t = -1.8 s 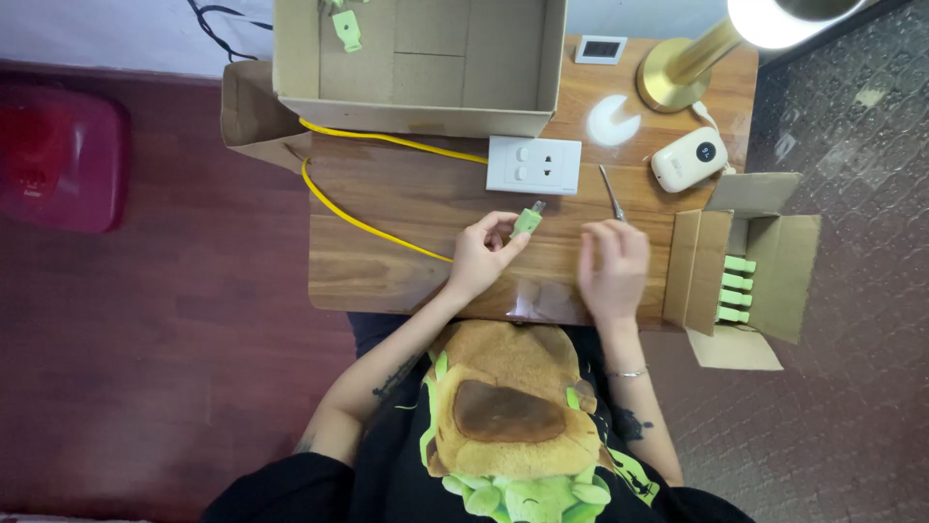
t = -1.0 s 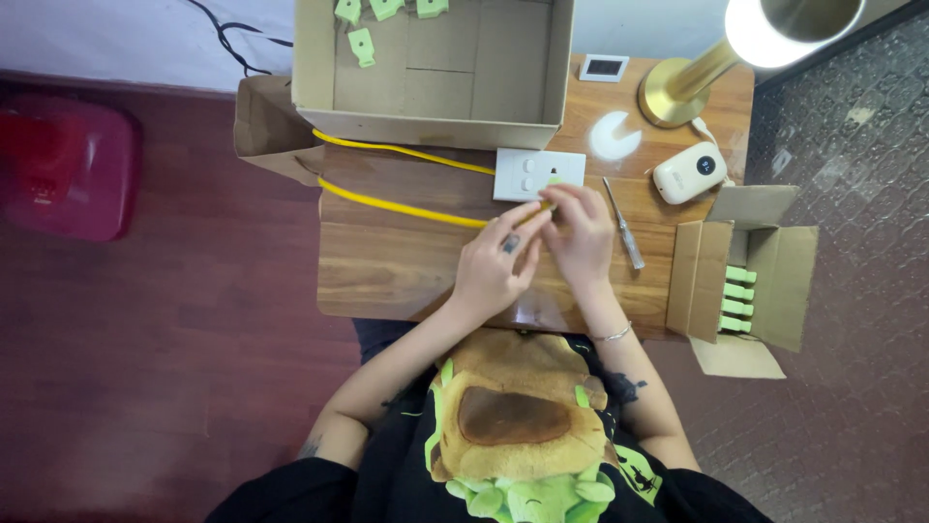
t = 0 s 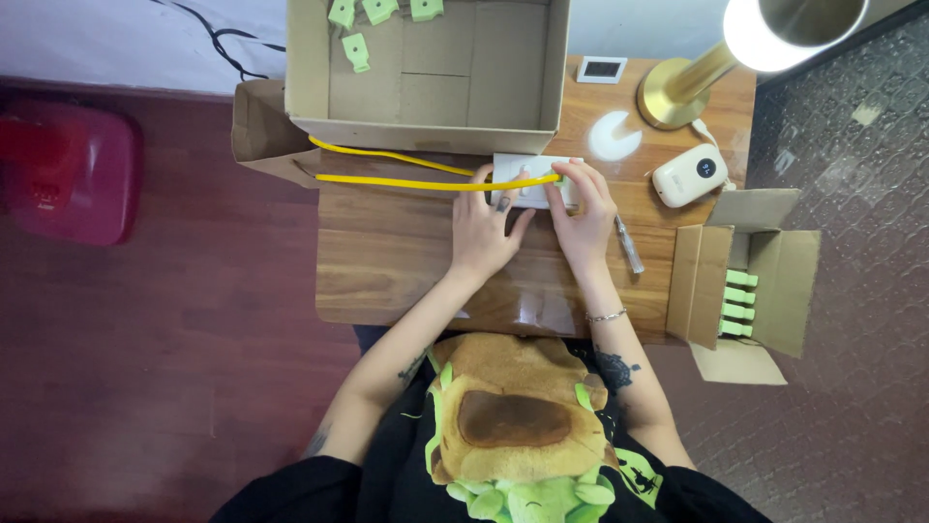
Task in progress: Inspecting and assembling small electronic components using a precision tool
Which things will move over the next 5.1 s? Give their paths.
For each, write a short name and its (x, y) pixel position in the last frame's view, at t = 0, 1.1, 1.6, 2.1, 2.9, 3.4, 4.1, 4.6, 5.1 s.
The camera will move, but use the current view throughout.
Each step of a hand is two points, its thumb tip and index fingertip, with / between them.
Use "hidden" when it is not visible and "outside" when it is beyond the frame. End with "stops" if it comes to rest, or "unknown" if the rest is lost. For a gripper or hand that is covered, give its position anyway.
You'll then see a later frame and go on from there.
left hand: (531, 209)/(525, 172) (530, 211)/(516, 195) (533, 209)/(513, 188) (535, 211)/(517, 166) stops

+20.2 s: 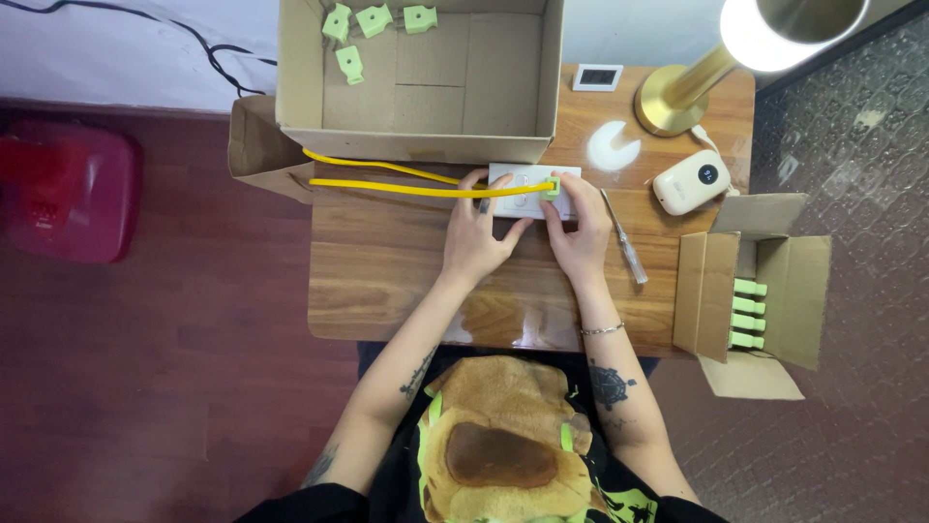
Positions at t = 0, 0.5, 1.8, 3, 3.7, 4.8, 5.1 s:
green plug with yellow cable: (552, 187) (552, 188) (550, 188) (555, 185) (553, 219) (523, 271) (524, 269)
left hand: (530, 220)/(509, 175) (529, 218)/(521, 187) (528, 218)/(527, 196) (531, 218)/(507, 172) (526, 264)/(519, 249) (531, 281)/(521, 262) (531, 280)/(520, 261)
right hand: (543, 199)/(556, 177) (542, 200)/(555, 178) (542, 199)/(555, 177) (544, 188)/(545, 172) (542, 234)/(556, 206) (624, 257)/(642, 261) (640, 250)/(659, 254)

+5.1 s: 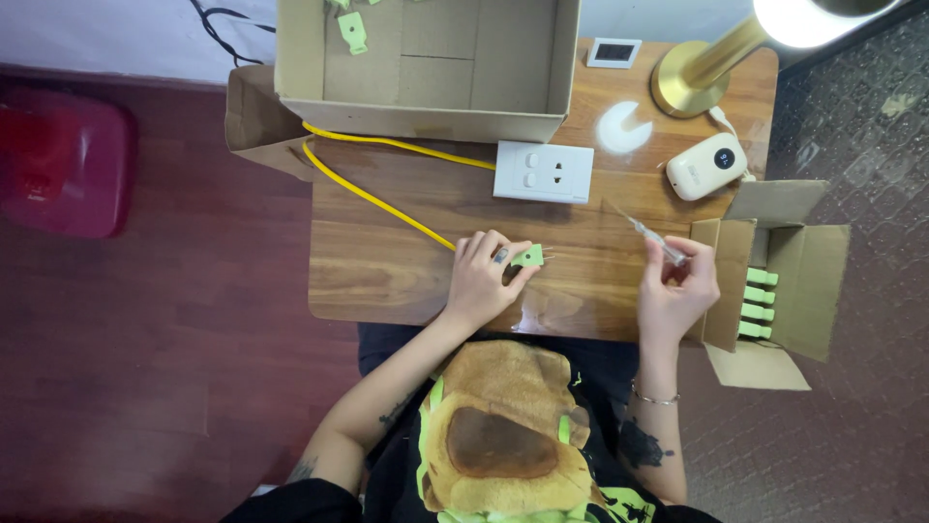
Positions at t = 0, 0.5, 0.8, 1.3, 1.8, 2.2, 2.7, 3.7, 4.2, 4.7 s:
clear-handled screwdriver: (649, 235) (568, 254) (561, 250) (560, 249) (545, 253) stops
right hand: (650, 239)/(669, 243) (552, 246)/(571, 246) (547, 244)/(565, 241) (547, 243)/(566, 238) (545, 248)/(536, 248) (536, 267)/(556, 254) (533, 265)/(557, 249) (551, 260)/(553, 230) (556, 257)/(535, 236) (560, 252)/(538, 238)

